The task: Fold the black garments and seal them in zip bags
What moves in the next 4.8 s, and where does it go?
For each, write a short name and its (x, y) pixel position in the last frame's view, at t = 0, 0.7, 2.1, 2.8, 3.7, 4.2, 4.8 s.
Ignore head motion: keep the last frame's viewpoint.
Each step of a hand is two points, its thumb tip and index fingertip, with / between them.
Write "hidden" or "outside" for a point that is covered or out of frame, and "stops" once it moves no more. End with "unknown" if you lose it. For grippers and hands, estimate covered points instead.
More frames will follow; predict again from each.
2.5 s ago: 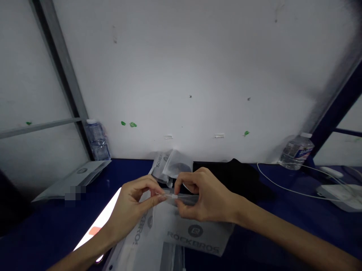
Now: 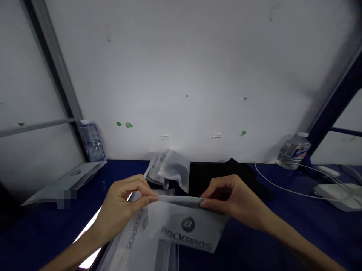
frosted ROCKBROS zip bag: (188, 223) (188, 223) (188, 221) (190, 224) (194, 229) (195, 225) (185, 215)
left hand: (156, 193)/(155, 200) (157, 194)/(155, 201) (156, 193)/(153, 201) (157, 195)/(156, 203) (160, 204)/(163, 212) (158, 198)/(161, 205) (153, 189)/(153, 194)
right hand: (201, 204)/(203, 202) (204, 202)/(207, 202) (205, 201)/(204, 200) (205, 209)/(206, 206) (203, 205)/(205, 211) (210, 203)/(212, 209) (216, 197)/(217, 204)

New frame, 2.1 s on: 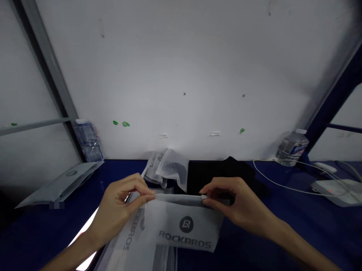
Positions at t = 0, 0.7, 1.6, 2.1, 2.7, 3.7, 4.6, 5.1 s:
frosted ROCKBROS zip bag: (186, 222) (187, 225) (192, 232) (191, 228) (182, 217) (179, 200) (163, 162) (165, 160)
left hand: (153, 193)/(150, 201) (154, 195)/(152, 204) (157, 205)/(159, 213) (154, 198)/(157, 206) (150, 189)/(149, 194) (141, 190)/(140, 184) (150, 191)/(151, 194) (149, 187)/(152, 166)
right hand: (203, 200)/(203, 200) (203, 209)/(204, 206) (202, 205)/(203, 211) (209, 203)/(210, 209) (214, 196)/(216, 204) (206, 190)/(202, 198) (174, 166)/(175, 171) (177, 165)/(186, 177)

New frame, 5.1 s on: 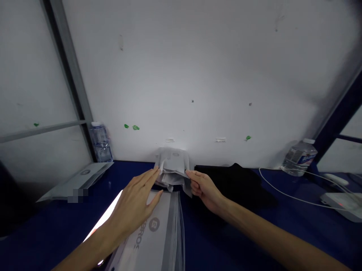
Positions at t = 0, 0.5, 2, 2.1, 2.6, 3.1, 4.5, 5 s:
black garment: (231, 187) (231, 187) (221, 215) (221, 212) (221, 210) (238, 231) (203, 204) (199, 230)
left hand: (161, 189)/(163, 169) (161, 186)/(164, 174) (168, 214)/(163, 222) (168, 214)/(163, 223) (167, 215)/(164, 222) (167, 216)/(165, 223) (165, 201)/(155, 208) (164, 195)/(155, 199)
right hand: (187, 170)/(194, 182) (204, 190)/(200, 179) (218, 191)/(232, 209) (218, 187)/(228, 196) (234, 185)/(226, 181) (225, 197)/(228, 192) (250, 171)/(247, 168) (231, 191)/(225, 188)

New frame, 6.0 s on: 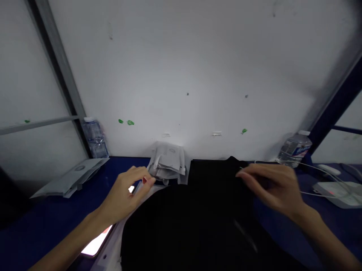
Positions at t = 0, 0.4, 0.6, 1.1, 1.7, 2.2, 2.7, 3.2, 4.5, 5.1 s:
black garment: (195, 227) (195, 229) (195, 228) (187, 214) (185, 215) (187, 216) (190, 212) (189, 213) (192, 193) (188, 196)
left hand: (152, 179)/(149, 188) (163, 208)/(160, 200) (157, 202)/(161, 198) (155, 182)/(159, 177) (158, 194)/(163, 183) (161, 191)/(158, 193) (157, 180)/(154, 186) (158, 180)/(153, 184) (145, 148)/(141, 158) (148, 148)/(145, 151)
right hand: (242, 173)/(240, 178) (224, 198)/(226, 199) (222, 177)/(222, 180) (218, 192)/(224, 196) (226, 189)/(227, 180) (228, 172)/(225, 168) (240, 158)/(237, 154) (238, 161)/(236, 155) (259, 144)/(256, 146) (235, 147)/(231, 148)

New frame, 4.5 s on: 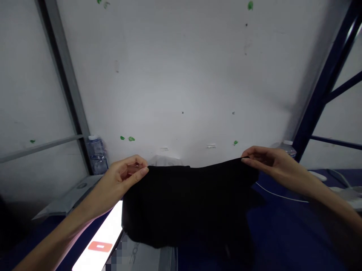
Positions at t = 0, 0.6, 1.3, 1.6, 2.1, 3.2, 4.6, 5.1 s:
black garment: (189, 205) (187, 208) (186, 224) (186, 224) (182, 221) (178, 215) (177, 224) (177, 222)
left hand: (150, 168)/(147, 176) (152, 166)/(148, 168) (148, 204)/(148, 202) (141, 207)/(144, 201) (150, 203)/(149, 198) (136, 191)/(138, 191) (136, 210)/(130, 214) unknown
right hand: (241, 160)/(241, 161) (224, 162)/(223, 162) (219, 203)/(215, 193) (219, 200)/(219, 198) (205, 214)/(201, 199) (197, 205)/(194, 203) (191, 247)/(183, 230) (196, 220)/(184, 208)

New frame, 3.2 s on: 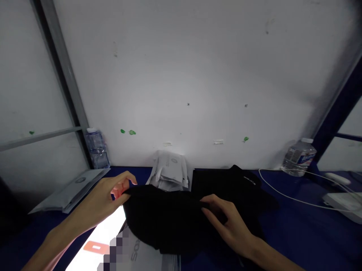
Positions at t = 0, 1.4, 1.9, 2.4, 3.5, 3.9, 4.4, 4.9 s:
black garment: (181, 221) (180, 230) (180, 229) (176, 228) (186, 238) (189, 237) (193, 240) (193, 238)
left hand: (134, 190)/(136, 190) (134, 212)/(127, 215) unknown
right hand: (204, 209)/(200, 207) (196, 259)/(187, 237) (203, 229)/(189, 213) (206, 214)/(194, 207) (203, 224)/(193, 224) (201, 239)/(195, 227) (214, 210)/(215, 209) (222, 210)/(225, 208)

